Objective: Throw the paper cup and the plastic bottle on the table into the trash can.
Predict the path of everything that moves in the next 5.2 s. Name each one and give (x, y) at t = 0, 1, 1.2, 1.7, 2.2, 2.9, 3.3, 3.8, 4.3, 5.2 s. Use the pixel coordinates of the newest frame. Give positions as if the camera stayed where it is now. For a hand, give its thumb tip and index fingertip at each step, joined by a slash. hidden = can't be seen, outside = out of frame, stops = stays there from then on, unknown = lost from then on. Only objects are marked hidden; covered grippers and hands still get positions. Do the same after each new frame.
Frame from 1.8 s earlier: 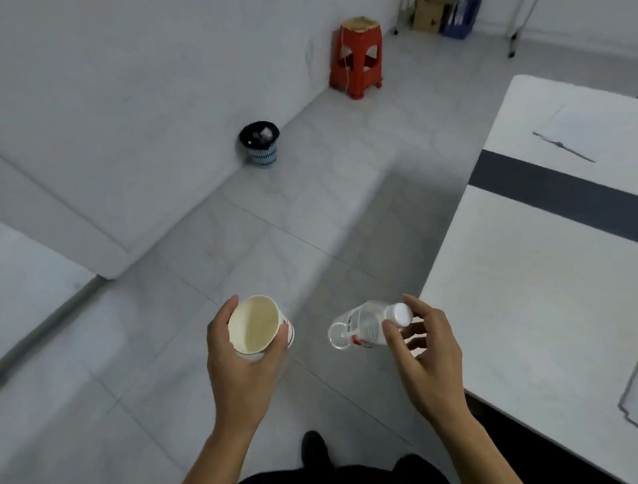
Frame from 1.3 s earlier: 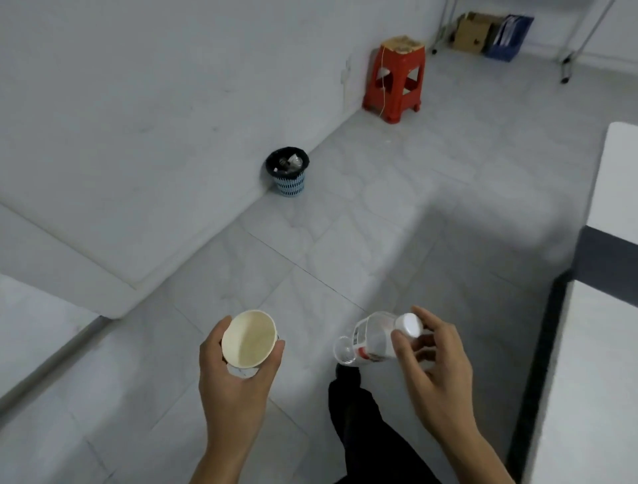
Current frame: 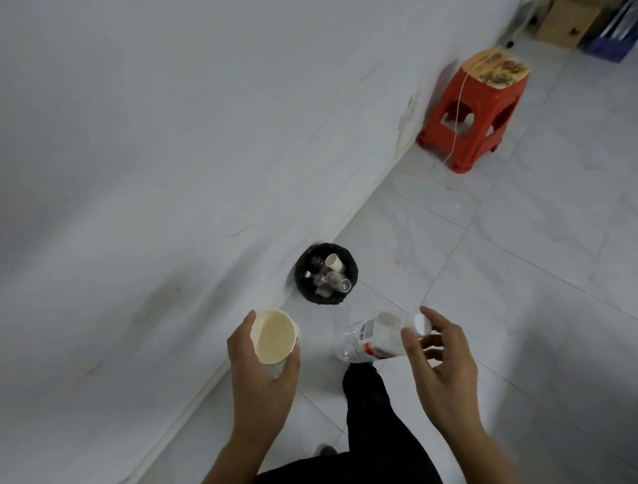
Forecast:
white paper cup: (275, 336) (307, 268) (315, 261) (331, 258) (331, 258) (331, 258) hidden hidden hidden hidden
clear plastic bottle with red label: (381, 336) (323, 270) (322, 272) (322, 272) (322, 272) (322, 272) hidden hidden hidden hidden
left hand: (298, 349)/(259, 309) (312, 274)/(300, 263) (319, 262)/(308, 258) (317, 270)/(311, 265) (292, 251)/(290, 246) (353, 335)/(374, 309) outside unknown
right hand: (408, 334)/(421, 311) (327, 287)/(331, 285) (331, 293)/(336, 290) (341, 289)/(343, 289) (369, 260)/(376, 255) outside unknown

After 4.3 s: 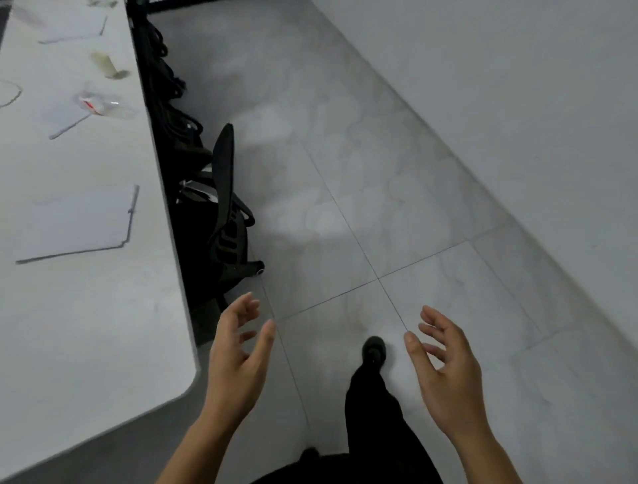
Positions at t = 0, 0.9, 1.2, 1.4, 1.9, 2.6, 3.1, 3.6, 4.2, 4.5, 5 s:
clear plastic bottle with red label: (102, 106) (102, 106) (102, 106) (102, 106) (102, 106) (102, 106) (71, 68) outside outside outside (337, 72)
white paper cup: (104, 65) (104, 65) (104, 65) (104, 65) (104, 65) (104, 65) (89, 44) outside (154, 12) (230, 32) (266, 106)
left hand: (271, 324)/(255, 295) (267, 33)/(254, 29) outside outside outside (93, 77)/(77, 91) (84, 56)/(65, 63) outside outside outside (328, 53)/(345, 61)
right hand: (410, 338)/(423, 311) (328, 22)/(329, 10) outside outside outside (96, 38)/(78, 39) (84, 30)/(67, 33) outside outside (239, 12)/(218, 20) (279, 83)/(254, 98)

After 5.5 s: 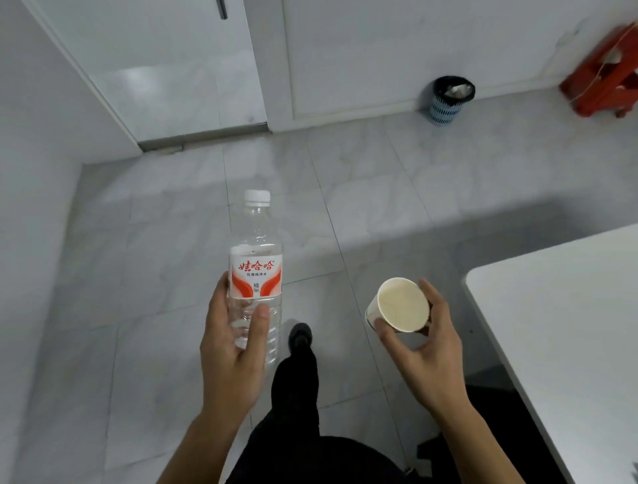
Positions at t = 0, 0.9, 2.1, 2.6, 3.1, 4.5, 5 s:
clear plastic bottle with red label: (256, 276) outside outside (453, 51) (438, 87) outside hidden
white paper cup: (400, 305) (489, 18) outside (483, 40) (465, 73) outside hidden
left hand: (261, 309)/(237, 271) outside outside (459, 51)/(455, 44) (445, 85)/(437, 83) outside outside
right hand: (379, 324)/(418, 282) (473, 28)/(504, 20) outside (474, 45)/(487, 47) (457, 82)/(470, 75) outside outside

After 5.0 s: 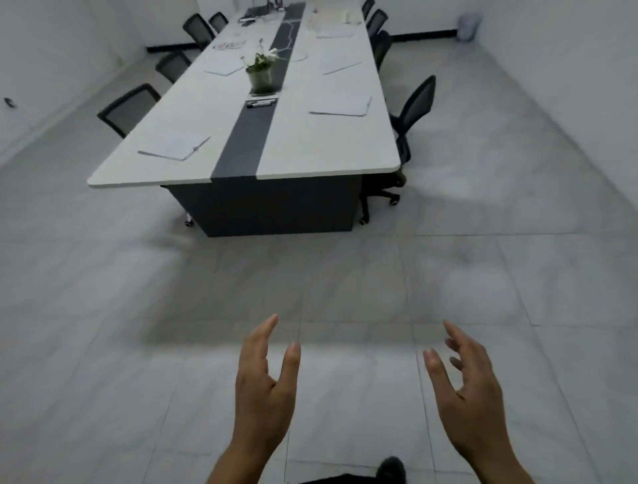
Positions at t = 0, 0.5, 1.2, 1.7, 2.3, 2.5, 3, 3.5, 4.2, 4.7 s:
left hand: (295, 346)/(279, 314) (443, 220)/(427, 209) (545, 86)/(533, 77) (526, 37)/(510, 34) (492, 2)/(482, 3) outside outside outside outside (316, 22)/(306, 20)
right hand: (432, 354)/(442, 321) (539, 244)/(546, 230) (616, 99)/(619, 96) (571, 38)/(571, 37) (528, 2)/(528, 2) outside outside outside outside (345, 13)/(338, 9)

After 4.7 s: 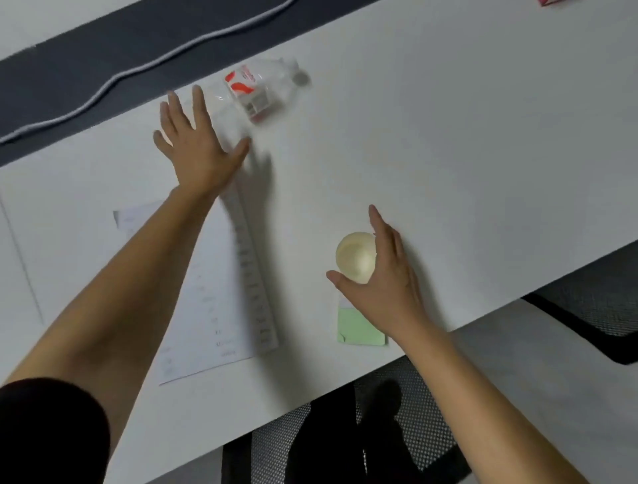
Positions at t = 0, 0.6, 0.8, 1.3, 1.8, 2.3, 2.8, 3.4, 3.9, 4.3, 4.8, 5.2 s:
clear plastic bottle with red label: (249, 92) (225, 167) outside hidden hidden hidden hidden hidden hidden hidden outside outside
white paper cup: (358, 257) (419, 289) (471, 421) outside outside outside outside outside outside outside outside outside
left hand: (246, 139)/(193, 93) (231, 247)/(195, 230) outside outside unknown
right hand: (332, 273)/(374, 209) (388, 315)/(423, 235) (440, 480)/(486, 361) outside outside outside unknown

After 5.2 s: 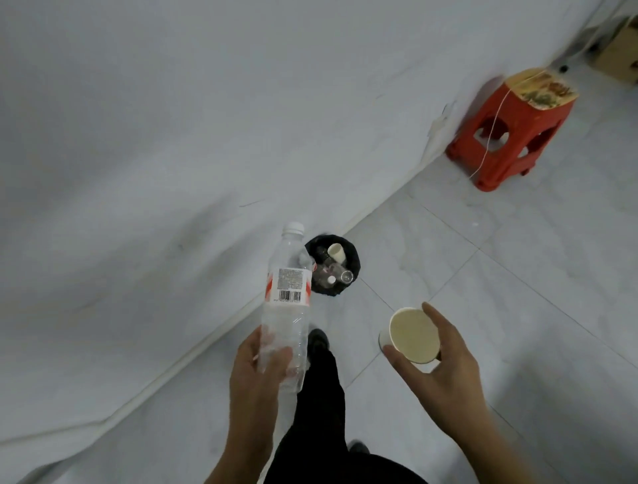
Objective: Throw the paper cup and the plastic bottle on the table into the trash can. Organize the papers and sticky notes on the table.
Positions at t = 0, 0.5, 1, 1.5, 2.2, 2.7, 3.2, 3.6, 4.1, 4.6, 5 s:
clear plastic bottle with red label: (287, 304) (312, 201) (314, 246) (316, 249) (317, 250) (317, 250) (317, 250) hidden hidden hidden hidden
white paper cup: (412, 335) (372, 203) (334, 240) (333, 249) (337, 251) (337, 251) (337, 251) hidden hidden hidden hidden
left hand: (289, 348)/(278, 325) (326, 215)/(312, 210) (331, 252)/(315, 246) (333, 256)/(318, 258) (324, 227)/(321, 227) (357, 115)/(357, 104) (435, 277)/(455, 259) outside unknown
right hand: (389, 353)/(423, 304) (358, 205)/(376, 190) (333, 248)/(338, 233) (339, 258)/(335, 238) (387, 232)/(389, 231) (465, 155)/(477, 151) outside outside unknown

